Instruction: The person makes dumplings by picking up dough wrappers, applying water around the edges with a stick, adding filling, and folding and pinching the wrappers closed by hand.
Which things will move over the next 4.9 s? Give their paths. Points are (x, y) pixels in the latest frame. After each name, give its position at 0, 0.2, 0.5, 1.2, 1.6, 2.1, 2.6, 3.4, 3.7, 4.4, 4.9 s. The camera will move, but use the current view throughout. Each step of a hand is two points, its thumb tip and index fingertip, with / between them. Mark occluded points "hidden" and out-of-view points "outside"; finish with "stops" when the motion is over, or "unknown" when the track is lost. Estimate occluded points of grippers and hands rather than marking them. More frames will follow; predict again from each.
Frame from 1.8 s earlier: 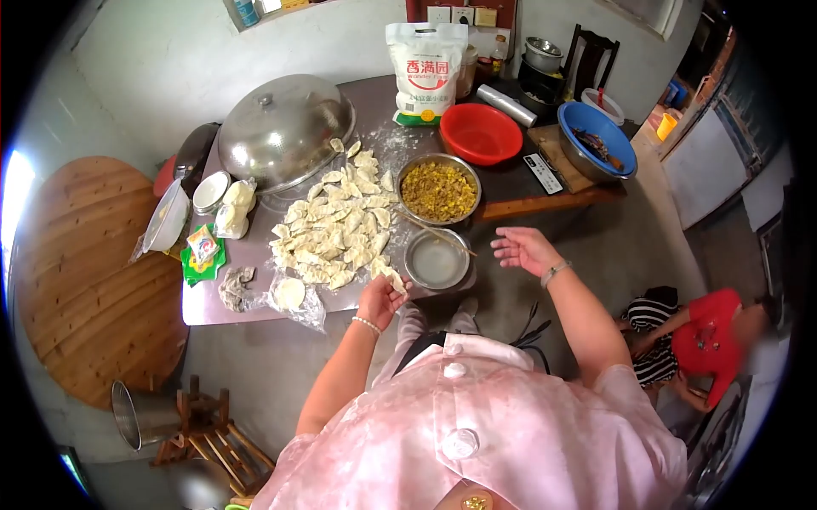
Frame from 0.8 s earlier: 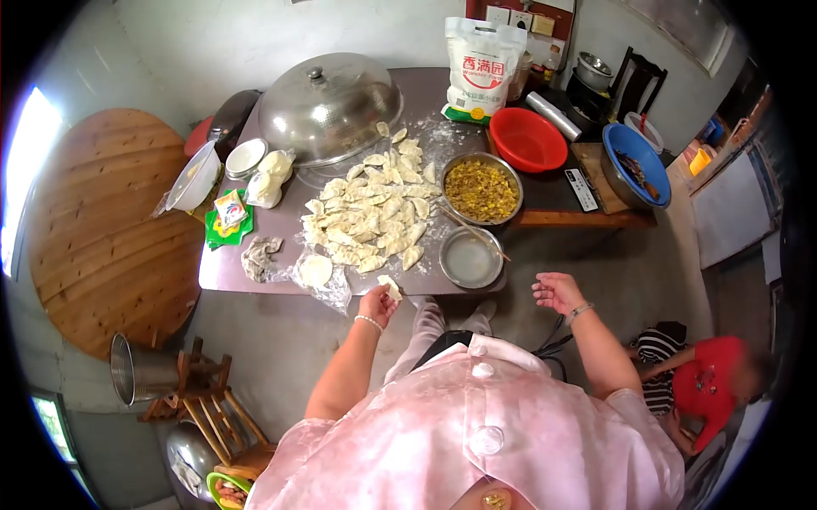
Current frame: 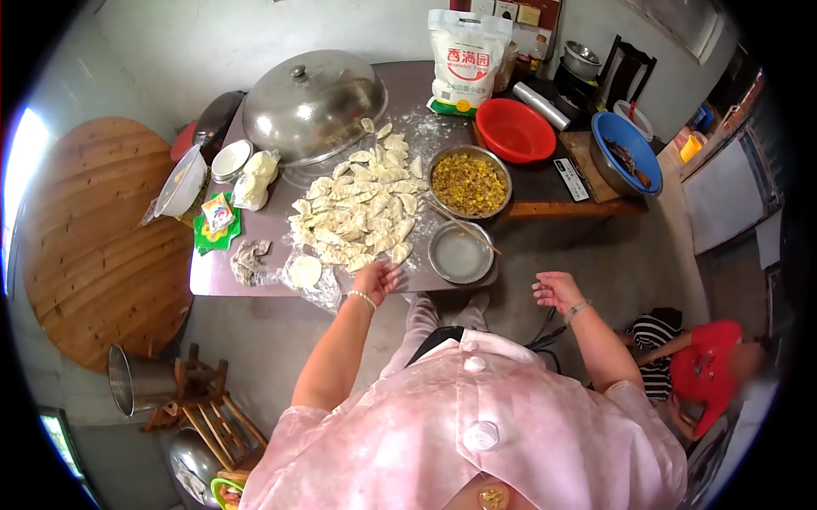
round dough wrapper: (305, 270) (305, 270) (305, 270) (307, 269) (307, 269) (305, 270) (329, 249) (454, 263) (440, 266) (410, 273) (402, 277)
left hand: (381, 260)/(389, 260) (370, 272)/(374, 269) (326, 277)/(323, 274) (306, 279)/(292, 277) (303, 278)/(293, 277) (298, 273)/(293, 274) (327, 245)/(319, 232) (430, 255)/(429, 249) (415, 244)/(455, 246) (393, 258)/(414, 248) (385, 262)/(406, 254)
right hand: (542, 277)/(538, 276) (542, 278)/(538, 278) (538, 280)/(535, 280) (550, 281)/(546, 281) (571, 264)/(575, 253) (583, 254)/(585, 242) (488, 255)/(481, 247) (462, 254)/(458, 254) (440, 273)/(443, 269) (481, 252)/(469, 248) (482, 254)/(469, 240)

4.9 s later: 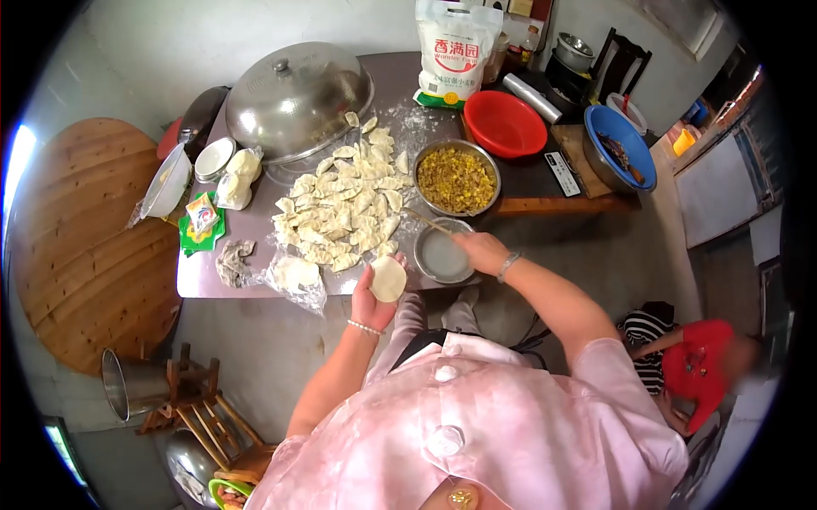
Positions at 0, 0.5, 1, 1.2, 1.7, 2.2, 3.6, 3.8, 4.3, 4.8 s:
round dough wrapper: (387, 279) (393, 274) (415, 263) (428, 263) (426, 260) (422, 254) hidden (409, 245) (415, 245) (424, 247)
flat wooden stick: (443, 229) (461, 251) (487, 256) (461, 260) (452, 262) (442, 256) (454, 268) (453, 270) (447, 274) (445, 261)
left hand: (369, 265)/(390, 255) (371, 261)/(393, 250) (389, 247)/(419, 237) (403, 244)/(434, 235) (393, 243)/(434, 232) (382, 238)/(428, 225) unknown
right hand: (470, 253)/(456, 239) (487, 261)/(475, 257) (516, 272)/(503, 262) (501, 280)/(487, 268) (493, 286)/(480, 273) (494, 283)/(479, 270) (493, 288)/(481, 277) (496, 290)/(484, 278) (494, 289)/(482, 280) (490, 283)/(477, 271)

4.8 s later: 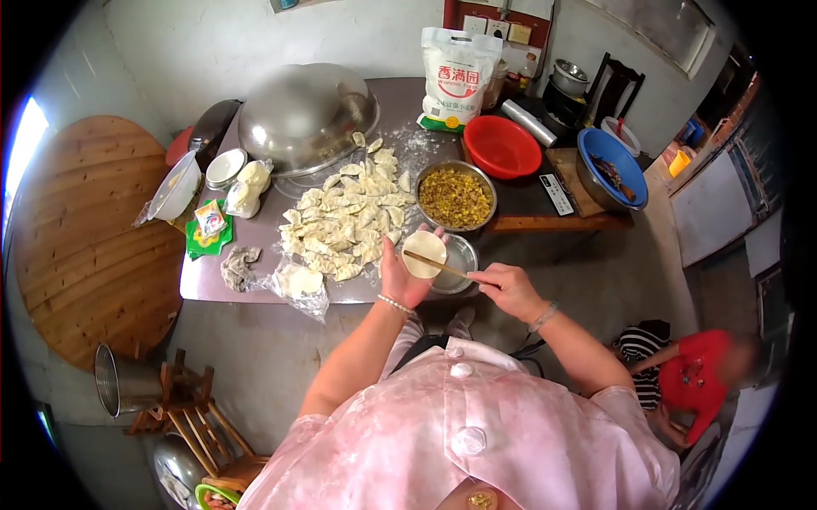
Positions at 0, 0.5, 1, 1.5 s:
round dough wrapper: (424, 254) (417, 253) (395, 265) (392, 270)
flat wooden stick: (443, 266) (443, 262) (451, 251) (445, 238)
left hand: (384, 236)/(427, 224) (377, 236)/(420, 222) (356, 251)/(398, 237) (353, 254)/(394, 242)
right hand: (485, 287)/(473, 276) (486, 281)/(475, 270) (472, 267)/(464, 255) (463, 257)/(453, 250)

